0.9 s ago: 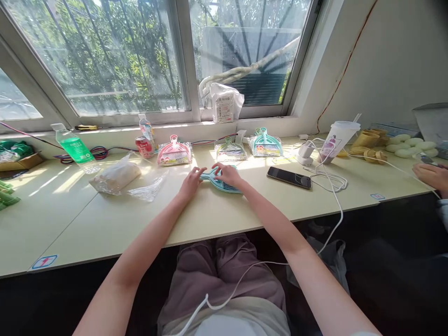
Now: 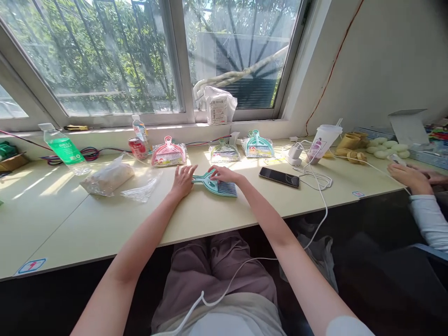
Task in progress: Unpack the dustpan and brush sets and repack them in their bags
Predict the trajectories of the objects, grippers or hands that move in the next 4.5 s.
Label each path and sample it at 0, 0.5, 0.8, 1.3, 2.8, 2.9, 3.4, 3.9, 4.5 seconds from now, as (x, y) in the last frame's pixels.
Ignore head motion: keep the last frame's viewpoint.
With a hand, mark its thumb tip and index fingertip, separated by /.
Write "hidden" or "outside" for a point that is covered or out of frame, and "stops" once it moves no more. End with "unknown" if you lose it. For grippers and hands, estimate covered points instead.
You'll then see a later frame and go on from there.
teal dustpan: (218, 185) (205, 175) (197, 172) (188, 169) (196, 165) (195, 165) (196, 164) (202, 162) (199, 169)
small teal brush: (219, 186) (205, 176) (197, 174) (189, 170) (197, 166) (197, 166) (197, 164) (203, 162) (200, 169)
colorful label card: hidden hidden hidden hidden (200, 172) (201, 171) (202, 168) (209, 166) (205, 172)
clear plastic bag: (141, 191) (141, 191) (141, 191) (141, 191) (141, 191) (141, 191) (141, 191) (141, 191) (144, 182)
left hand: (193, 180)/(198, 165) (201, 169)/(198, 164) (190, 171)/(185, 169) (183, 172)/(175, 170) (196, 172)/(186, 160) (197, 173)/(188, 159) (193, 172)/(189, 160) (177, 168)/(174, 165) (171, 177)/(167, 171)
right hand: (212, 181)/(209, 174) (204, 160)/(206, 157) (250, 159)/(252, 157) unknown

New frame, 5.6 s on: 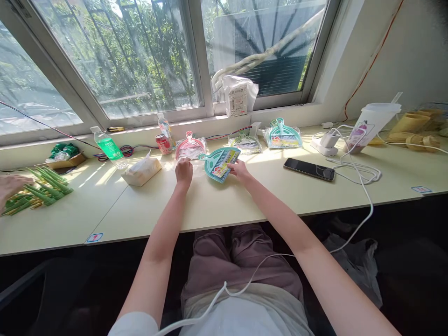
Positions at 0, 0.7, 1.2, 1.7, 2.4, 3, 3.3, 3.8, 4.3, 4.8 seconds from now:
teal dustpan: (220, 162) (214, 162) (217, 158) (215, 154) (222, 149) (225, 148) (221, 148) (222, 149) (206, 152) (217, 156)
small teal brush: (221, 162) (215, 162) (219, 158) (217, 154) (223, 149) (225, 148) (222, 148) (222, 149) (207, 152) (218, 156)
colorful label card: (225, 164) (219, 166) (222, 161) (222, 159) (228, 156) (229, 155) (226, 156) (226, 156) (210, 157) (220, 163)
clear plastic bag: (188, 163) (198, 154) (202, 153) (206, 146) (221, 145) (225, 146) (222, 147) (222, 149) (208, 153) (219, 158)
left hand: (188, 163)/(191, 160) (207, 161)/(211, 160) (211, 159)/(211, 151) (194, 150)/(200, 148) (217, 160)/(222, 157) (223, 165)/(227, 158) (220, 161)/(221, 156) (219, 163)/(218, 158) (200, 163)/(201, 160) (212, 168)/(215, 165)
right hand: (226, 166)/(228, 161) (218, 165)/(221, 162) (221, 161)/(223, 160) (223, 159)/(225, 157) (229, 156)/(230, 154) (231, 155)/(232, 153) (229, 156)/(230, 152) (229, 155)/(228, 155) (234, 162)/(227, 152) (235, 154)/(231, 155)

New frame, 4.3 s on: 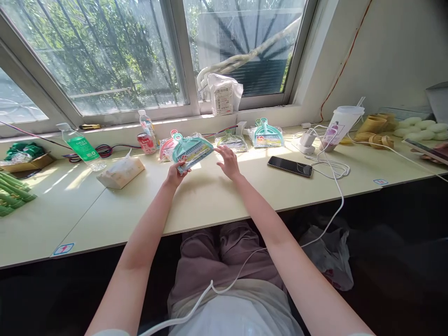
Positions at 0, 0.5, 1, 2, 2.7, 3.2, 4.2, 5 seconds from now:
teal dustpan: (191, 151) (202, 156) (208, 154) (184, 153) (172, 148) stops
small teal brush: (192, 151) (203, 156) (209, 154) (185, 154) (172, 149) stops
colorful label card: (195, 157) (205, 163) (210, 161) (186, 160) (173, 153) (177, 154) (172, 155) (172, 155)
clear plastic bag: (193, 152) (204, 158) (209, 155) (185, 155) (172, 149) stops
teal dustpan: (267, 135) (267, 135) (267, 135) (267, 135) (267, 135) (267, 135) (260, 135) (197, 156)
small teal brush: (267, 136) (267, 136) (267, 136) (267, 136) (267, 136) (267, 136) (259, 134) (197, 157)
colorful label card: (267, 142) (267, 142) (267, 142) (267, 142) (267, 142) (267, 142) hidden (202, 162)
clear plastic bag: (266, 136) (266, 136) (266, 136) (266, 136) (266, 136) (266, 136) (259, 134) (197, 154)
left hand: (185, 163)/(186, 160) (197, 168)/(200, 165) (200, 163)/(201, 156) unknown
right hand: (219, 161)/(213, 151) (220, 153)/(217, 154) (225, 156)/(225, 150) (199, 162)/(197, 156) (186, 153)/(186, 150) (192, 149)/(195, 144) (257, 123)/(259, 129) (207, 160)/(209, 169)

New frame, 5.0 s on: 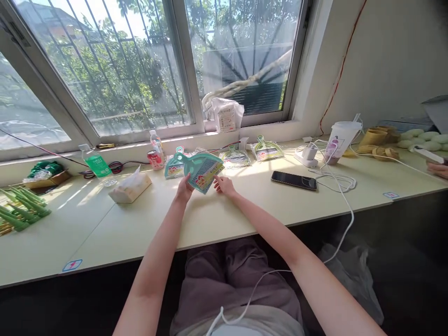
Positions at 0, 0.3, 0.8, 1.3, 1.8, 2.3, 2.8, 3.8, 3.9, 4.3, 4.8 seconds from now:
teal dustpan: (203, 170) (210, 172) (210, 177) (214, 173) (203, 180) (219, 190) (206, 189) (206, 190) (206, 189) (208, 190) (208, 193)
small teal brush: (204, 171) (211, 173) (211, 177) (215, 174) (204, 183) (214, 192) (238, 173) (249, 185) (249, 185) (249, 185) (243, 188)
colorful label card: (209, 175) (217, 176) (218, 180) (220, 177) (262, 161) (321, 205) (321, 205) (298, 205) (287, 214) (275, 165) (287, 176)
clear plastic bag: (203, 168) (208, 169) (170, 171) (146, 185) (155, 193) stops
left hand: (191, 171)/(194, 170) (194, 171)/(201, 174) (154, 182)/(163, 177) (184, 172)/(173, 163) (188, 172)/(192, 176) (208, 177)/(209, 181) (195, 182)/(197, 185) (188, 182)/(187, 184) (188, 182)/(188, 184) (193, 181)/(191, 184) (194, 184)/(191, 193)
right hand: (213, 173)/(214, 183) (219, 171)/(223, 172) (217, 175)/(220, 171) (221, 172)/(223, 170) (260, 160)/(244, 162) (211, 180)/(215, 183) (234, 161)/(233, 168) (301, 219)/(291, 207) (294, 229)/(282, 221) (278, 167)/(279, 164) (241, 179)/(243, 179)

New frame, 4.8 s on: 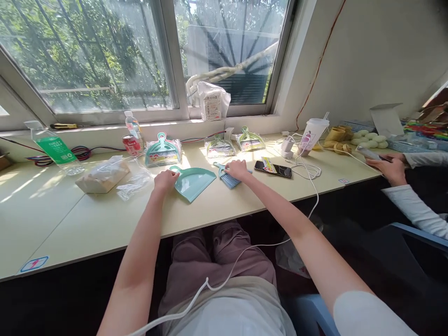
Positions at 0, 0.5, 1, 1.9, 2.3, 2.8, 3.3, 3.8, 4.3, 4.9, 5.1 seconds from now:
teal dustpan: (194, 183) (201, 181) (208, 182) (208, 183) (198, 173) (192, 169) (193, 169) (186, 159) stops
small teal brush: (230, 177) (227, 172) (209, 182) (210, 184) (199, 175) (192, 172) (192, 172) (184, 161) (188, 161) stops
colorful label card: (268, 166) (268, 166) (268, 166) (268, 166) (268, 166) (264, 169) (229, 147) (189, 161) stops
left hand: (180, 174)/(176, 183) (185, 174)/(183, 183) (187, 182)/(186, 171) (187, 177)/(192, 172) (192, 169)/(191, 167) (189, 172)/(186, 167) (190, 176)/(186, 164) (187, 171)/(179, 159) (180, 162)/(180, 160) (184, 169)/(177, 155) (184, 165)/(179, 157)
right hand: (227, 169)/(228, 169) (218, 167)/(217, 158) (199, 179)/(193, 165) (200, 179)/(198, 170) (208, 155)/(208, 154) (267, 179)/(266, 171) (238, 140)/(240, 143) (187, 177)/(185, 166) (188, 174)/(187, 164) stops

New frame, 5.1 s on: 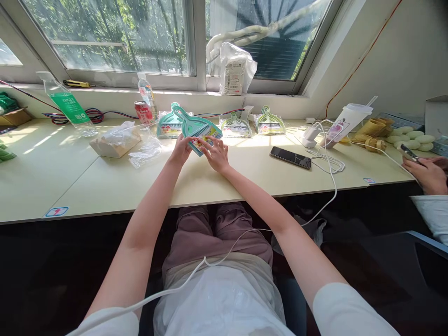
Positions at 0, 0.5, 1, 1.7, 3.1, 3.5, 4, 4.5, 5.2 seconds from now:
teal dustpan: (199, 131) (201, 130) (203, 130) (206, 134) (203, 143) (208, 140) (206, 135) stops
small teal brush: (200, 132) (202, 131) (205, 131) (207, 134) (204, 144) (209, 140) (207, 135) stops
colorful label card: (205, 136) (207, 136) (210, 137) (213, 139) (211, 147) (213, 144) (213, 140) stops
clear plastic bag: (146, 150) (146, 150) (146, 150) (146, 150) (181, 134) (196, 128) (189, 118) (195, 122) (204, 128)
left hand: (196, 138)/(191, 129) (197, 142)/(190, 126) (200, 144)/(197, 130) (206, 146)/(201, 132) (178, 143)/(186, 132) (187, 142)/(195, 130) (173, 123)/(162, 120) unknown
right hand: (201, 148)/(198, 139) (214, 137)/(221, 129) (215, 138)/(216, 135) (214, 141)/(216, 138) (212, 149)/(213, 143) (214, 147)/(215, 142) (213, 143)/(215, 139) stops

